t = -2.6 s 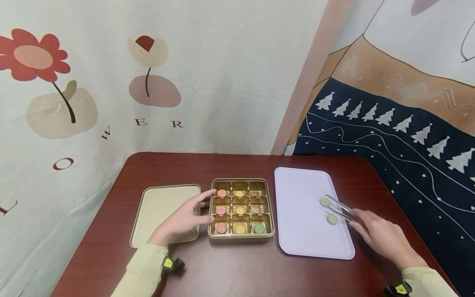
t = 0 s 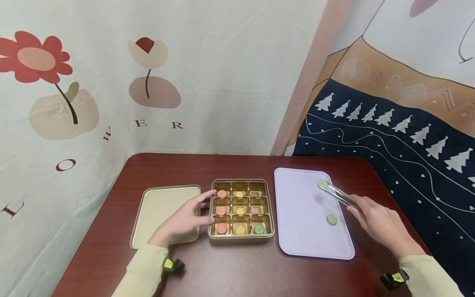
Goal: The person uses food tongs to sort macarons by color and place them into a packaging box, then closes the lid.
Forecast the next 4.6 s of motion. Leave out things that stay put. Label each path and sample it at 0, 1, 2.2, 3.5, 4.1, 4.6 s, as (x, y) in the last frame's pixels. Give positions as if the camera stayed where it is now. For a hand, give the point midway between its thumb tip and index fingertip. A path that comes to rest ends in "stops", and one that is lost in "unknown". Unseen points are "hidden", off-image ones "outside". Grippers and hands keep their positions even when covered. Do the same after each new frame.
metal food tongs: (350, 200) (300, 206) (290, 212) (331, 219) (355, 225) (364, 231)
green macaron: (323, 184) (270, 195) (257, 210) stops
right hand: (343, 205) (293, 210) (282, 214) (324, 224) (348, 229) (357, 236)

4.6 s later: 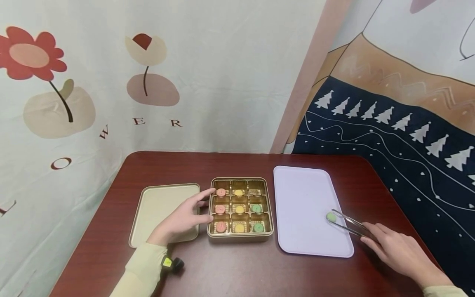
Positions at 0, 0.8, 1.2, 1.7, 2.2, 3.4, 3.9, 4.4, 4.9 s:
metal food tongs: (363, 229) (361, 230) (360, 231) (357, 228) (349, 217) (329, 199) (297, 195) (287, 196) (287, 196)
green macaron: (331, 217) (330, 216) (329, 215) (327, 212) (320, 200) (299, 185) (269, 185) (256, 189) (255, 193)
right hand: (356, 235) (354, 235) (353, 235) (348, 232) (342, 221) (321, 204) (290, 199) (279, 197) (281, 198)

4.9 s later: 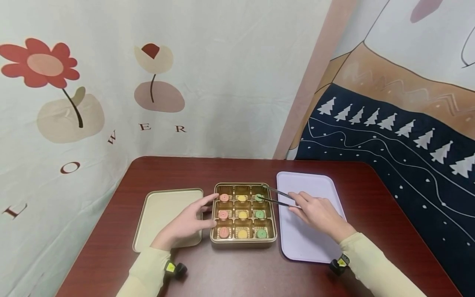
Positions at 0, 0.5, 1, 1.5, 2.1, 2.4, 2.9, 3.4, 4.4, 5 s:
metal food tongs: (290, 201) (315, 200) (347, 199) (378, 209) (389, 222) (387, 224) (387, 224) (393, 234) stops
left hand: (210, 209) (210, 208) (210, 209) (210, 208) (210, 208) (210, 208) (210, 208) (210, 208) (160, 203) (138, 215)
right hand: (284, 203) (308, 202) (342, 203) (376, 214) (386, 226) (386, 228) (384, 226) (370, 207) (245, 199) (194, 207)

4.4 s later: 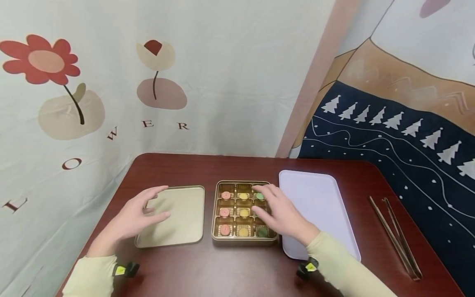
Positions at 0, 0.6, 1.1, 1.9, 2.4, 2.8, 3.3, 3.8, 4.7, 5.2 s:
square gold tin lid: (172, 216) (172, 216) (172, 216) (169, 215) (164, 210) (173, 210) (187, 208) (216, 205) (247, 205) (248, 205)
left hand: (162, 200) (140, 211) (145, 214) (137, 209) (131, 204) (138, 201) (151, 198) (180, 195) (213, 197) (209, 195)
right hand: (246, 197) (195, 205) (191, 209) (190, 211) (191, 210) (193, 205) (212, 200) (240, 200) (269, 201) (274, 199)

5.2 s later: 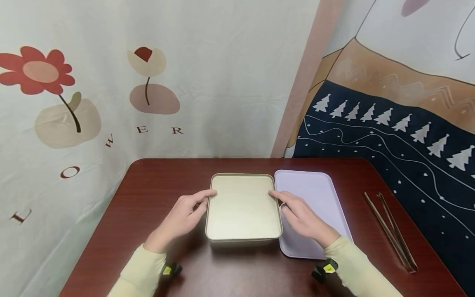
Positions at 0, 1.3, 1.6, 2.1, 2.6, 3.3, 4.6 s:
left hand: (205, 197) (207, 200) (209, 203) (208, 205) (209, 201) (212, 188) (221, 191)
right hand: (269, 199) (262, 193) (261, 199) (260, 201) (260, 199) (254, 189) (245, 191)

